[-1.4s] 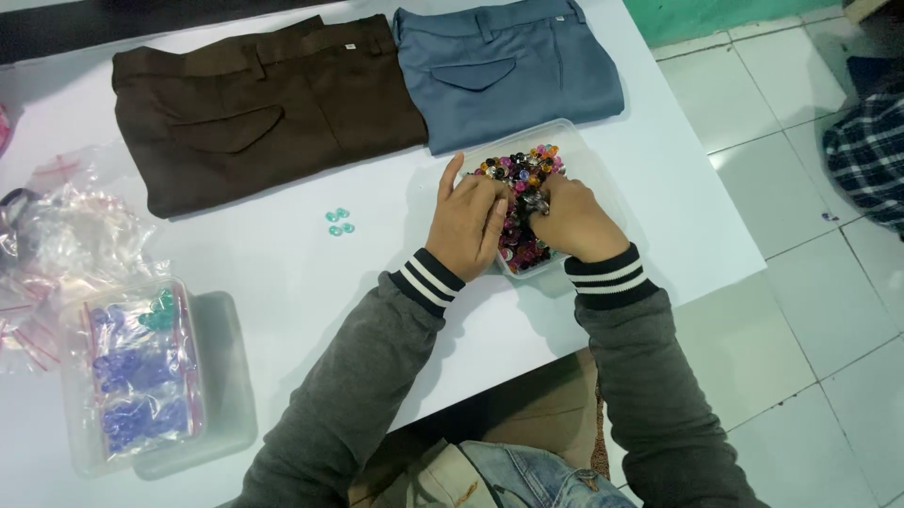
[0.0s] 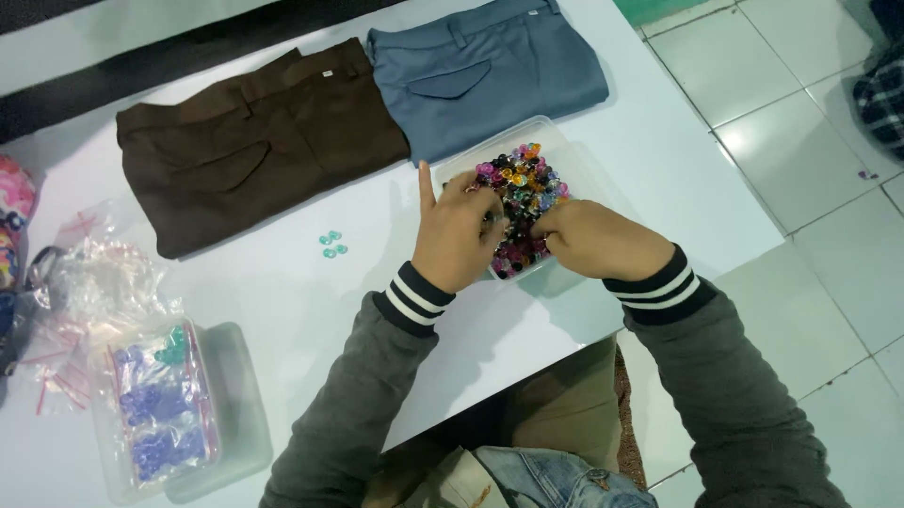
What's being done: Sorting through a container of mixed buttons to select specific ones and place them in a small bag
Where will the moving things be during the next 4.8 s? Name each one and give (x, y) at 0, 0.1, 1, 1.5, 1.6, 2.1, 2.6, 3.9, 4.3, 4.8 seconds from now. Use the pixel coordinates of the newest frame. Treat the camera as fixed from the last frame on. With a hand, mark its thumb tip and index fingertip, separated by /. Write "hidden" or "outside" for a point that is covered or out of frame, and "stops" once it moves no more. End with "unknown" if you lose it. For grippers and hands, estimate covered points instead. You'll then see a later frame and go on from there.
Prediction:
left hand: (505, 220)/(496, 215) (503, 232)/(495, 235) (480, 206)/(489, 212) (482, 208)/(489, 205) (483, 208)/(489, 205) (482, 204)/(485, 204) (483, 204)/(489, 203) (494, 200)/(501, 191) (494, 171)/(501, 156) (434, 184)/(438, 173)
right hand: (548, 235)/(538, 242) (556, 234)/(539, 232) (541, 217)/(520, 204) (546, 178)/(533, 169) (552, 176)/(535, 162) (560, 212)/(561, 214) (573, 202)/(570, 201) (537, 193)/(525, 183) (542, 187)/(530, 175) (551, 174)/(535, 166)

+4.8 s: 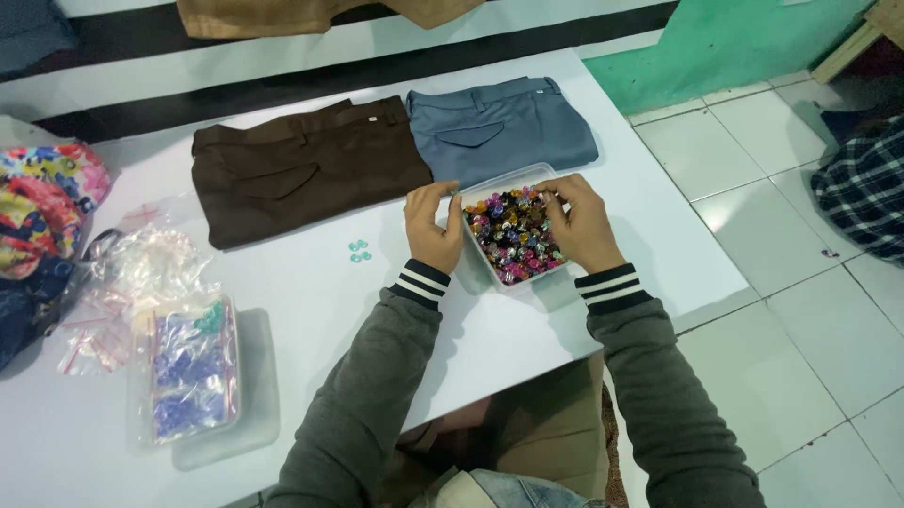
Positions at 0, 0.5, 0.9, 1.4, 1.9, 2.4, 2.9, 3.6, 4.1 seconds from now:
teal translucent button: hidden (445, 230) (376, 267) (378, 258) (370, 257) stops
left hand: (455, 195)/(459, 186) (429, 244)/(429, 240) (352, 276)/(354, 270) (347, 265)/(352, 262) (357, 266)/(357, 264) (358, 268)/(354, 265) (350, 270)/(351, 257) (352, 272)/(353, 260) (354, 252)/(295, 219)
right hand: (550, 195)/(537, 188) (457, 227)/(446, 219) (380, 265)/(374, 260) (388, 257)/(378, 248) (381, 259)/(376, 254) (375, 261)/(373, 257) (382, 261)/(372, 249) (384, 264)/(375, 256) (390, 261)/(392, 192)

